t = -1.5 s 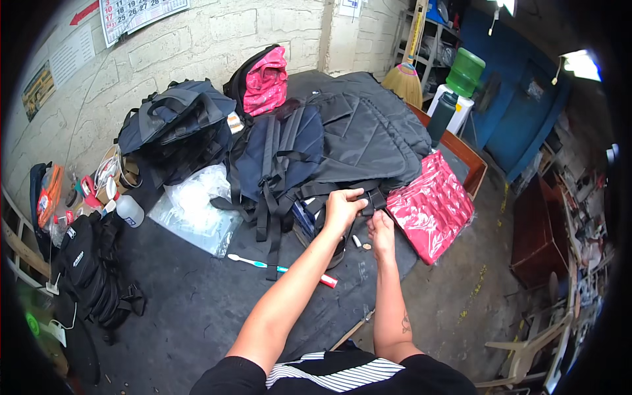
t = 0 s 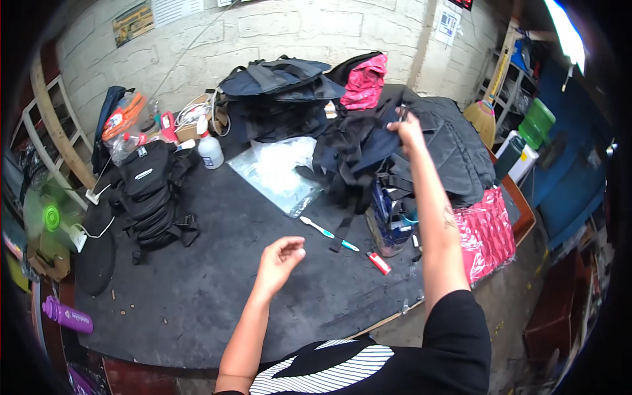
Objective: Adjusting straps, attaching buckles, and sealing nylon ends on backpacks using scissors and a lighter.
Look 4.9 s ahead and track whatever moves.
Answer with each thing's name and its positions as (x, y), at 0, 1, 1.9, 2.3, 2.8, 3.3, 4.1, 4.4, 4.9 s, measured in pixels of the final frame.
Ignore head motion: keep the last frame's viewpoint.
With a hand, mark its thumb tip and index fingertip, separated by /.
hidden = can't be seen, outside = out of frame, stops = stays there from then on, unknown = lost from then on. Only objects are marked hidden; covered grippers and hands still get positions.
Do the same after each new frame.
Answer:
navy blue backpack panel with straps: (357, 146) (295, 240) (255, 247) (256, 253) (263, 247) (269, 248) (269, 239) (257, 260) (259, 256)
small thread snip scissors: (404, 116) (306, 214) (309, 214) (313, 134) (305, 133) (328, 249) (306, 241) (261, 181) (257, 127)
left hand: (304, 253)/(304, 241) (282, 243)/(294, 240) (236, 144)/(235, 134) (291, 139)/(287, 93) (289, 119)/(280, 101) (287, 148)/(282, 140) (232, 224)/(215, 182) (232, 140)/(237, 100) (238, 97)/(230, 93)
right hand: (388, 125)/(396, 106) (291, 237)/(286, 195) (287, 220)/(294, 216) (284, 134)/(294, 135) (278, 156)/(291, 151) (312, 239)/(324, 248) (285, 243)/(285, 247) (236, 191)/(241, 190) (224, 134)/(224, 140)

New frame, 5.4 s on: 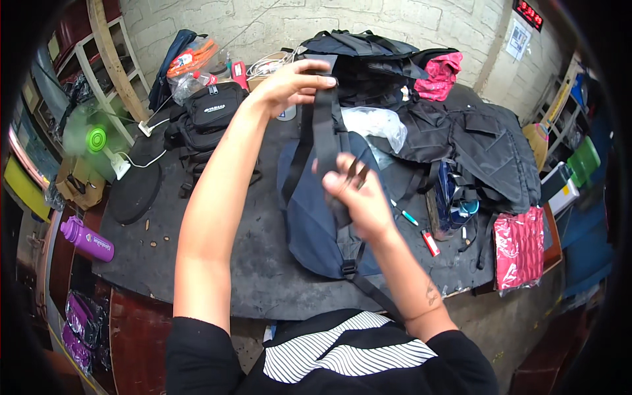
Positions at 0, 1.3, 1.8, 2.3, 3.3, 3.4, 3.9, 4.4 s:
navy blue backpack panel with straps: (331, 197) (332, 191) (328, 189) (341, 188) (340, 192) (342, 191) (343, 190) (329, 195)
small thread snip scissors: (357, 176) (410, 14) (466, 155) (384, 192) (394, 170) (393, 171) (384, 146) (387, 175)
left hand: (326, 85)/(322, 71) (301, 236)/(288, 201) (337, 145)/(342, 124) (340, 177)/(338, 153) (341, 190)/(344, 178) (341, 186)/(343, 176) (336, 157)/(349, 153) (344, 185)/(353, 174)
right hand: (326, 175)/(322, 170) (389, 18)/(356, 18) (445, 168)/(412, 152) (376, 200)/(375, 179) (387, 150)/(381, 148) (387, 150)/(382, 145) (357, 152)/(355, 141) (367, 169)/(361, 165)

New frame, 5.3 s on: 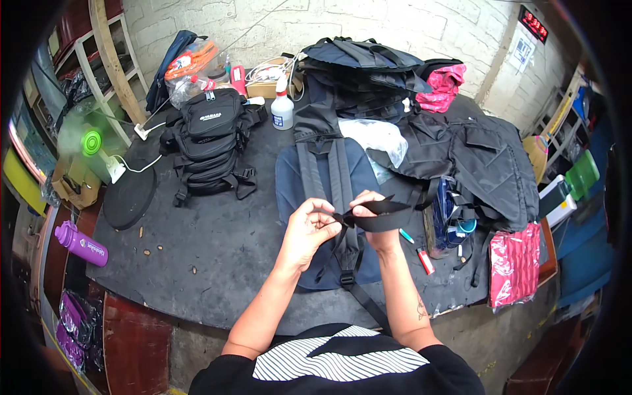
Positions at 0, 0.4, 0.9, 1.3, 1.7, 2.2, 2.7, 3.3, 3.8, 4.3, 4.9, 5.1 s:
small thread snip scissors: hidden hidden (373, 225) (361, 221) (369, 202) (371, 209) (367, 197) (394, 187) (406, 192) (412, 170) (400, 197) (398, 185)
left hand: (340, 226)/(333, 209) (340, 231)/(334, 204) (331, 235)/(319, 200) (341, 229)/(328, 191) (336, 224)/(333, 206) (331, 227)/(327, 200) (325, 217)/(330, 204) (336, 226)/(347, 218) (325, 234)/(340, 231) (317, 224)/(333, 221) (319, 233)/(334, 231) (344, 235)/(356, 232)
right hand: (352, 211)/(350, 206) (343, 221)/(344, 212) (360, 239)/(360, 221) (343, 233)/(344, 208) (346, 206)/(346, 213) (351, 208)/(349, 213) (347, 199)/(351, 212) (377, 180)/(376, 179) (394, 191)/(400, 188) (405, 180)/(398, 171) (391, 225)/(393, 211) (395, 194)/(397, 185)

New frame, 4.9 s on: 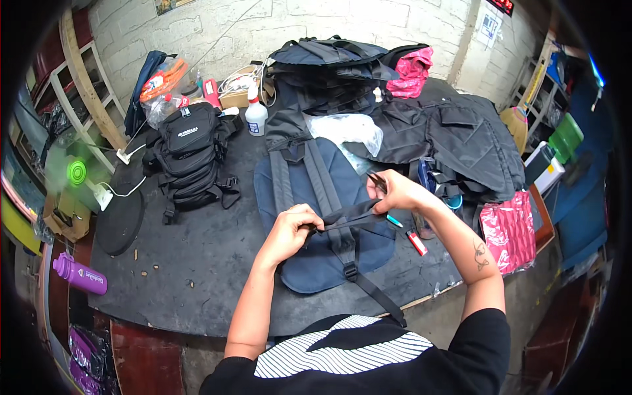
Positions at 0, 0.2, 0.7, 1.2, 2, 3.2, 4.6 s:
small thread snip scissors: (379, 184) (377, 173) hidden hidden (366, 206) (346, 139) (395, 172)
left hand: (306, 229)/(320, 226) (329, 228)/(341, 223) (320, 209)/(318, 204) (328, 211)/(330, 203) (329, 244)/(320, 226) (338, 217)/(367, 187) (344, 153)/(351, 134)
right hand: (375, 212)/(374, 198) (375, 182)/(376, 172) (356, 176)/(362, 149) (332, 209)/(332, 192) (353, 201)/(357, 187) (330, 157)/(332, 152) (401, 147)/(385, 145)

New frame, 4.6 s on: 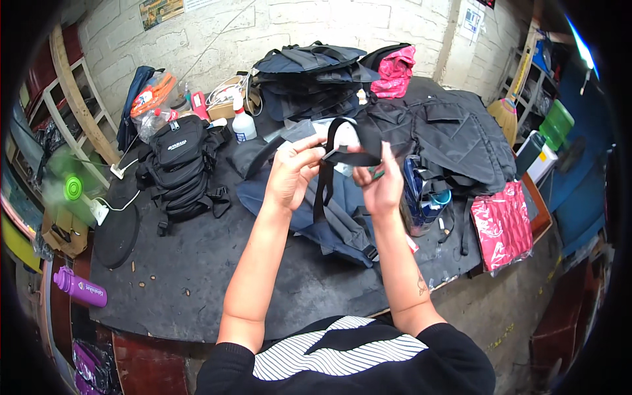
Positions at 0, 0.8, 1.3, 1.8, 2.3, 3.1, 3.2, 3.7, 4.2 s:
small thread snip scissors: (375, 172) (352, 198) (347, 219) (348, 259) (354, 184) (355, 214) (360, 213) (352, 213) (354, 217)
left hand: (323, 156)/(330, 137) (324, 173)/(328, 159) (327, 194)/(322, 178) (297, 152)/(295, 152) (315, 142)/(322, 139) (331, 182)/(333, 179) (326, 193)/(322, 179) (325, 208)/(331, 195) (317, 228)/(313, 221)
right hand: (380, 147)/(364, 145) (335, 191)/(342, 187) (325, 219)/(341, 202) (336, 234)/(345, 240) (328, 191)/(334, 179) (333, 218)/(343, 207) (335, 217)/(343, 206) (327, 224)/(329, 208) (327, 225)/(327, 214)

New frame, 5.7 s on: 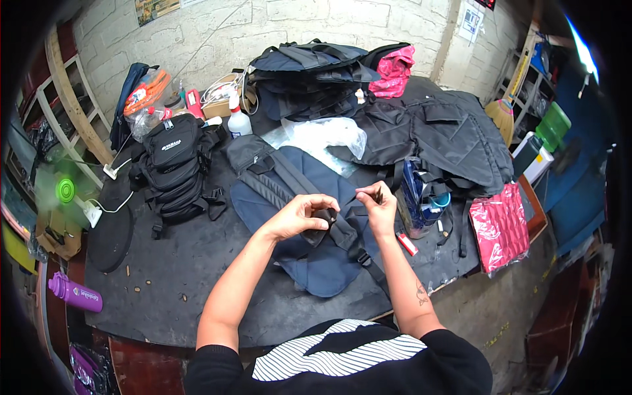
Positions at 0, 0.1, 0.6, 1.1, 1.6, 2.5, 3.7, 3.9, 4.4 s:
navy blue backpack panel with straps: (304, 212) (301, 214) (300, 215) (304, 213) (306, 216) (310, 209) (296, 217) (293, 217) (301, 226)
small thread snip scissors: (378, 197) (377, 197) (366, 222) (341, 215) (353, 208) (344, 192) (323, 162) (325, 197) (350, 288)
left hand: (328, 229)/(336, 210) (323, 228)/(331, 209) (319, 210)/(314, 206) (312, 181)/(301, 195) (327, 193)/(318, 199) (317, 196)/(280, 157) (299, 106)/(302, 99) (269, 98)/(269, 92) (282, 146)/(285, 140)
right hand: (353, 198)/(354, 193) (357, 195)/(358, 189) (349, 228)/(347, 210) (333, 216)/(334, 210) (329, 222)/(332, 206) (314, 203)/(327, 184) (304, 164)/(309, 163) (308, 198)/(320, 207) (329, 285)/(332, 294)

